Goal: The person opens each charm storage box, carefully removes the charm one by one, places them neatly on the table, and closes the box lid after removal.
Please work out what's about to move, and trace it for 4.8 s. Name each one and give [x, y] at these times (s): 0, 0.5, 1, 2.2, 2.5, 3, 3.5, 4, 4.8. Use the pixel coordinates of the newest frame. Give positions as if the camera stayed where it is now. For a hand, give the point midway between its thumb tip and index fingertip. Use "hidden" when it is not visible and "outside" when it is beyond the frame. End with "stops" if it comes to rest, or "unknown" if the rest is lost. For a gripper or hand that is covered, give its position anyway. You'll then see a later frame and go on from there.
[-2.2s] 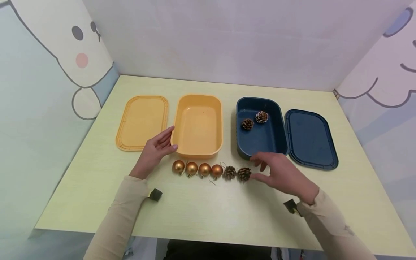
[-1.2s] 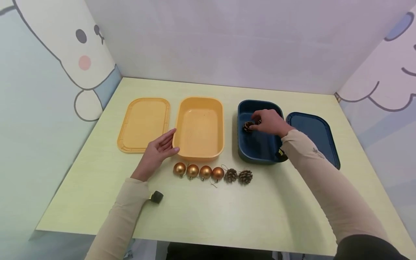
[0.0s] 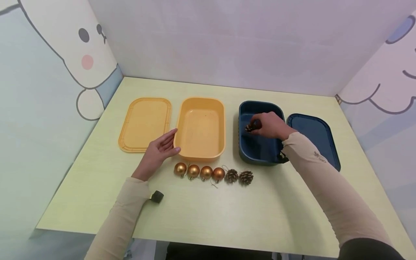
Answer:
brown pine cone: [252, 126] [256, 133] [259, 144] [264, 168] [262, 173] [260, 176] stops
right hand: [252, 129] [258, 135] [260, 146] [263, 172] [261, 178] [259, 181] [260, 181] [261, 180] [266, 178]

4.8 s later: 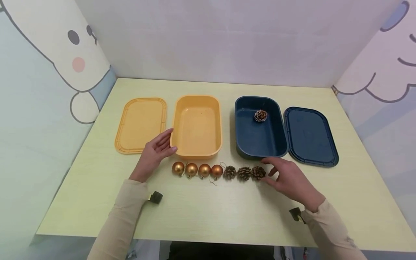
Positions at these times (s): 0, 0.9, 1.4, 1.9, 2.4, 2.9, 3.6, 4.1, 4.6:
white-tipped pine cone: [260, 116] [260, 116] [260, 116] [258, 116] [258, 117] [259, 116] [263, 120] [266, 136] [277, 154]
right hand: [264, 173] [269, 118] [264, 112] [260, 114] [259, 117] [259, 117] [262, 122] [267, 139] [278, 157]

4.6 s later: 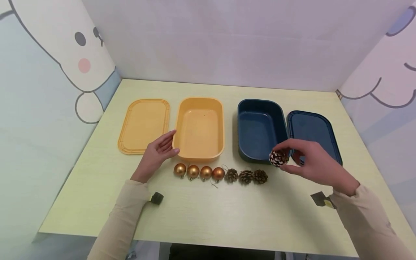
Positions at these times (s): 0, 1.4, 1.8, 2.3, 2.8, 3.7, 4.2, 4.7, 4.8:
white-tipped pine cone: [279, 157] [277, 175] [277, 176] [276, 177] stops
right hand: [280, 161] [277, 179] [279, 178] [279, 180] [278, 180] [226, 162] [143, 149] [139, 154] [139, 154]

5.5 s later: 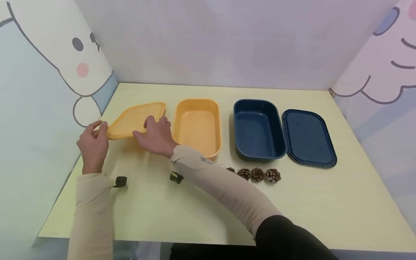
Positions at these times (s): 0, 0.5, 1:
yellow box lid: [136, 121] [127, 109] [129, 98]
left hand: [98, 120] [80, 109] [84, 108]
right hand: [136, 131] [143, 105] [152, 104]

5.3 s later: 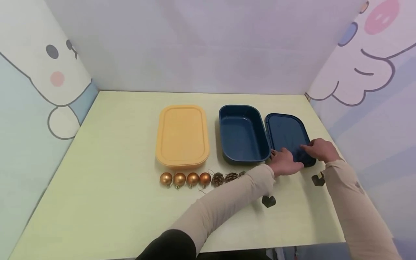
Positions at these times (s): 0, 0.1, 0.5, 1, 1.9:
dark blue box lid: hidden [289, 139] [294, 137] [300, 134] [325, 122]

